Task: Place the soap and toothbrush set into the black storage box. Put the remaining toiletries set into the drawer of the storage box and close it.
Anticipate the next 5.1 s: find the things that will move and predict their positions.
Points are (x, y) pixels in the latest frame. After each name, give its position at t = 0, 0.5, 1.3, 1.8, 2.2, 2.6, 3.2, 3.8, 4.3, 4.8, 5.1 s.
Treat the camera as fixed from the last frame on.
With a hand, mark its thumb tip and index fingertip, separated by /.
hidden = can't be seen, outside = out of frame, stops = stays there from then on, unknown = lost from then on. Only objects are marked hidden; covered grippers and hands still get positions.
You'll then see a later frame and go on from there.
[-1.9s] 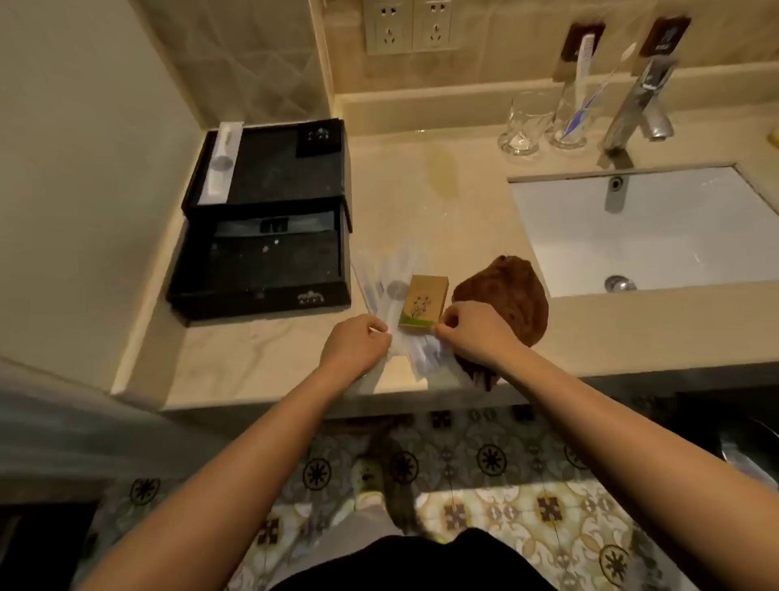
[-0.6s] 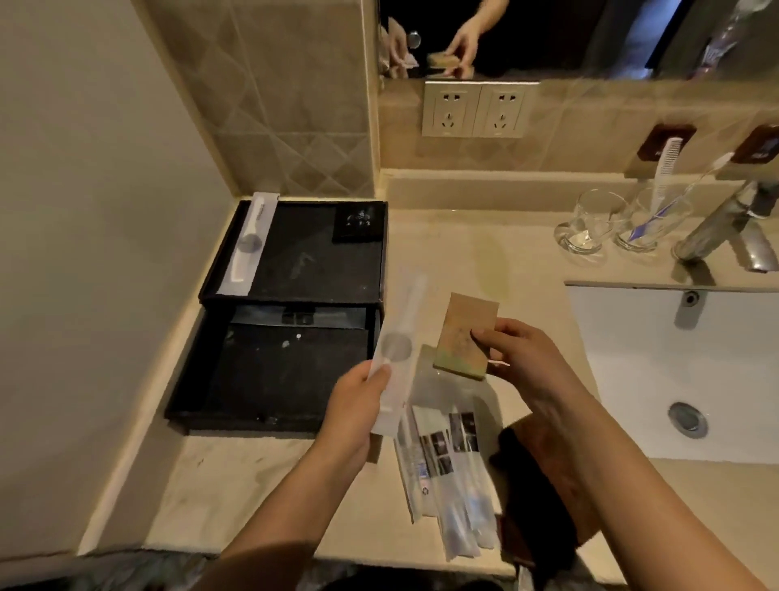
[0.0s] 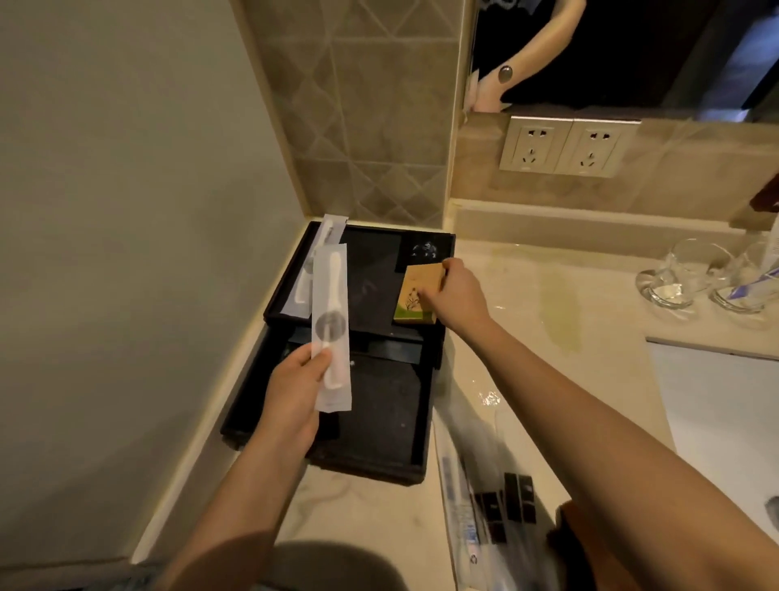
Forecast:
tan and green soap box: (419, 294) (411, 295) (407, 308) stops
white wrapped comb: (331, 327) (321, 300) (353, 282) (363, 269) (360, 276) stops
bunch of wrapped toothbrushes: (493, 506) (493, 506) (493, 506) (493, 506) (493, 506) (493, 506) (493, 506) (482, 493) (499, 479) (451, 385) (401, 371)
left hand: (328, 350)/(334, 340) (316, 320)/(320, 312) (346, 304)/(353, 292) (346, 295)/(342, 272) (347, 303)/(346, 283) (352, 306)/(347, 288) (438, 413)/(452, 401) (471, 517)/(447, 450) (479, 493)/(473, 462) (484, 429)/(460, 398) (408, 408)/(400, 384)
right hand: (421, 287)/(440, 267) (406, 310)/(420, 274) (370, 275)/(371, 278) (368, 260)/(375, 263) (367, 262)/(370, 239) (367, 265)/(367, 241) (505, 386)/(506, 385) (481, 510)/(509, 480) (505, 479)/(502, 470) (469, 371)/(445, 381) (420, 380)/(406, 386)

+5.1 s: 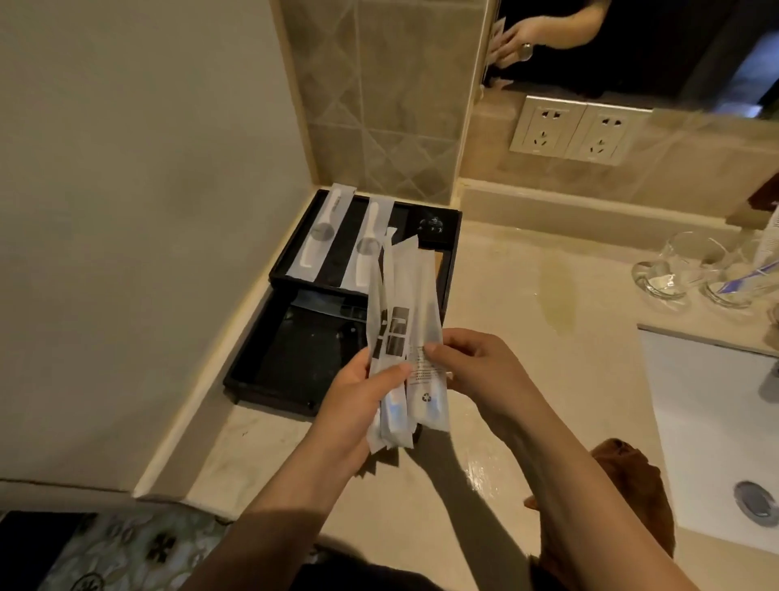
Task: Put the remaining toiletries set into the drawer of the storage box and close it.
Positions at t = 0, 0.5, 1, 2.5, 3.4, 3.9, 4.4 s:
wrapped toothbrush with black label: hidden (316, 314) (336, 325) (347, 323) stops
wrapped toothbrush with black label: hidden hidden (275, 347) (283, 356) (335, 317) (337, 351) (348, 350)
wrapped toothbrush with black label: hidden hidden hidden hidden (264, 352) (247, 363) (259, 362)
bunch of wrapped toothbrushes: (402, 339) (318, 327) (278, 357) (285, 366) (274, 356) (259, 367) (270, 367)
left hand: (411, 365)/(403, 344) (328, 339)/(332, 327) (301, 360)/(304, 347) (298, 371)/(296, 359) (285, 353)/(284, 332) (269, 373)/(271, 351) (281, 368)/(281, 348)
right hand: (424, 339)/(411, 343) (339, 363)/(329, 333) (382, 362)/(375, 361) (352, 353)/(356, 326) (363, 331)/(353, 340) (376, 345)/(376, 352) (392, 349)/(391, 336)

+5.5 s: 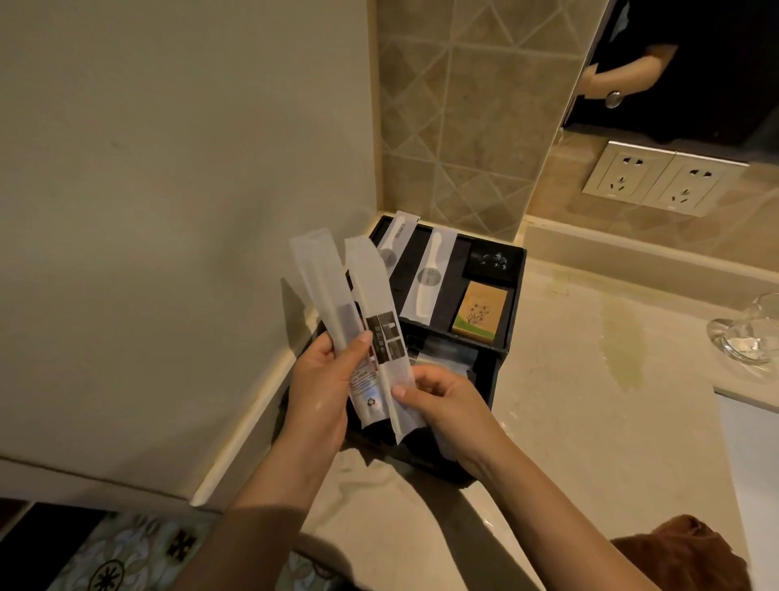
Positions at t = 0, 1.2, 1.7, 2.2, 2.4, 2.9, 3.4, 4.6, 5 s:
wrapped toothbrush with black label: (386, 338) (384, 398) stops
wrapped toothbrush with black label: (342, 323) (301, 379) (306, 378) (312, 378) (310, 380) (310, 379) (312, 380) (365, 330) (358, 342)
left hand: (367, 335)/(364, 320) (299, 386)/(313, 370) (307, 383)/(319, 373) (315, 382)/(324, 370) (312, 381)/(321, 371) (313, 381)/(323, 373) (315, 383)/(324, 374) (359, 334)/(365, 318) (349, 350)/(349, 333)
right hand: (392, 385)/(384, 377) (417, 393)/(421, 416) (429, 395)/(422, 380) (430, 395)/(426, 379) (438, 398)/(428, 382) (425, 389)/(417, 370) (413, 390)/(408, 373) (408, 358)/(405, 344) (414, 359)/(405, 357)

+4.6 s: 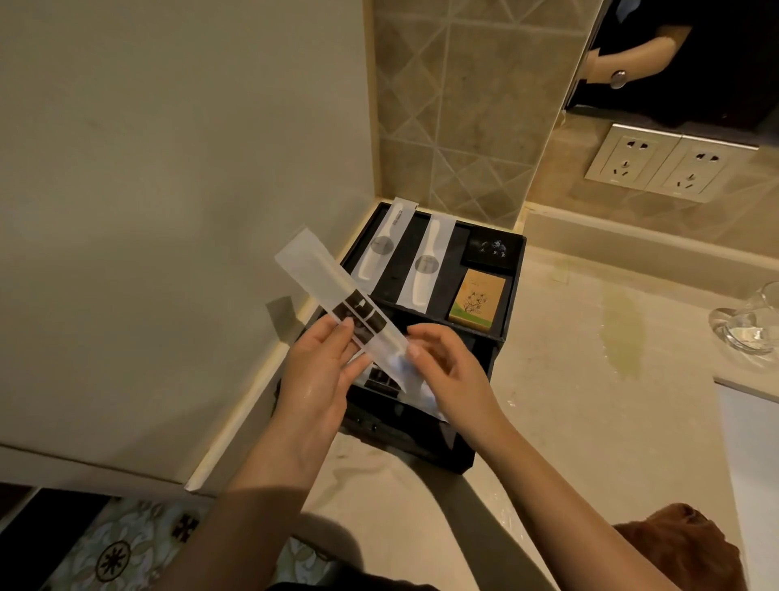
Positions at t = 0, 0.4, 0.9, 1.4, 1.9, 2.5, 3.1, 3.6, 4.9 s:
wrapped toothbrush with black label: (359, 317) (352, 330) (387, 362) (369, 408) (372, 406) (372, 406) (376, 402) (374, 400) (372, 390)
black storage box drawer: (389, 396) (389, 396) (389, 396) (389, 396) (389, 396) (389, 396) (389, 396) (389, 396) (376, 384)
left hand: (352, 321)/(359, 306) (343, 337)/(343, 320) (283, 382)/(279, 364) (292, 390)/(278, 372) (299, 394)/(278, 376) (298, 393)/(275, 375) (298, 391)/(276, 373) (332, 344)/(321, 308) (401, 305)/(407, 268)
right hand: (402, 346)/(399, 331) (409, 347)/(399, 345) (441, 368)/(433, 374) (422, 409)/(427, 424) (424, 410)/(420, 403) (417, 406)/(417, 407) (425, 402)/(422, 395) (403, 392)/(405, 398) (384, 433)/(400, 437)

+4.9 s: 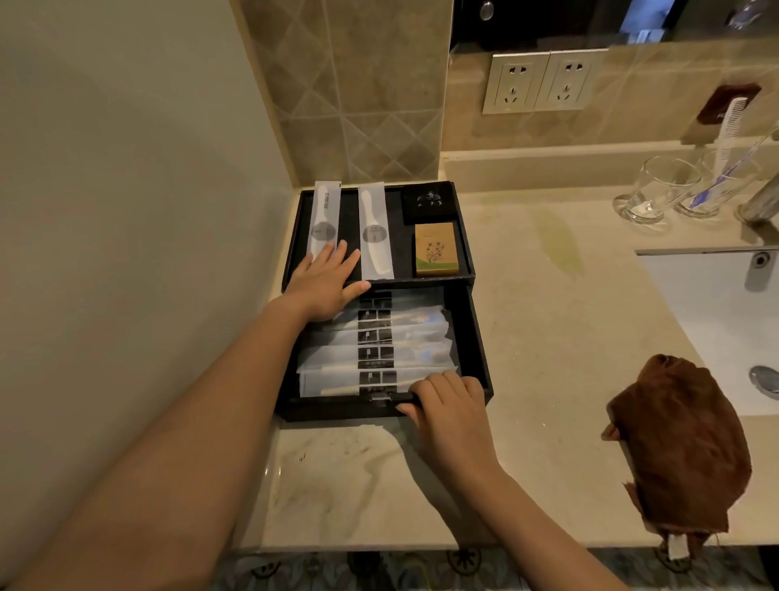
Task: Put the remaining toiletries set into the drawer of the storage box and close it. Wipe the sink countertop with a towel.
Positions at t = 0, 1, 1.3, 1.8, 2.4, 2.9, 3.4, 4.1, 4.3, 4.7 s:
black storage box drawer: (381, 355) (382, 344) (382, 342) (380, 341) (381, 331) (383, 309) (383, 297) (382, 307) stops
left hand: (365, 281)/(356, 245) (363, 280)/(354, 245) (363, 281)/(355, 245) (364, 280)/(355, 246) (363, 280)/(355, 245) (363, 280)/(354, 245) (364, 280)/(354, 245) (373, 278)/(363, 241) (426, 321)/(428, 286) (492, 433)/(488, 390)
right hand: (399, 406)/(417, 402) (397, 374)/(415, 379) (400, 370)/(417, 376) (397, 380)/(408, 376) (371, 352)/(388, 357) (385, 315)/(395, 304) (404, 292)/(410, 297) (486, 298)/(477, 320) (588, 334)/(573, 344) (672, 467)/(700, 447)

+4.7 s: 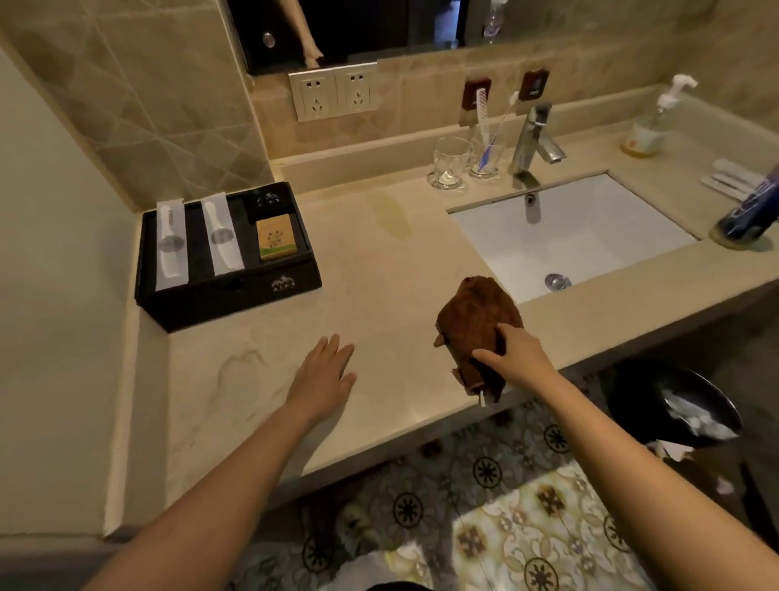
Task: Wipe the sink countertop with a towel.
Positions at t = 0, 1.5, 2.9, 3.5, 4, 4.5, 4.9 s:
brown towel: (480, 333) (487, 157) (435, 194) (416, 195) (399, 195) (353, 190) (354, 198)
left hand: (354, 369)/(349, 339) (448, 131)/(447, 135) (348, 227)/(332, 217) (350, 229)/(330, 221) (351, 233)/(332, 226) (355, 232)/(331, 219) (358, 246)/(333, 240)
right hand: (473, 347)/(493, 330) (517, 88)/(508, 93) (412, 182)/(415, 174) (373, 184)/(400, 167) (359, 192)/(365, 175) (318, 189)/(314, 176) (319, 209)/(312, 197)

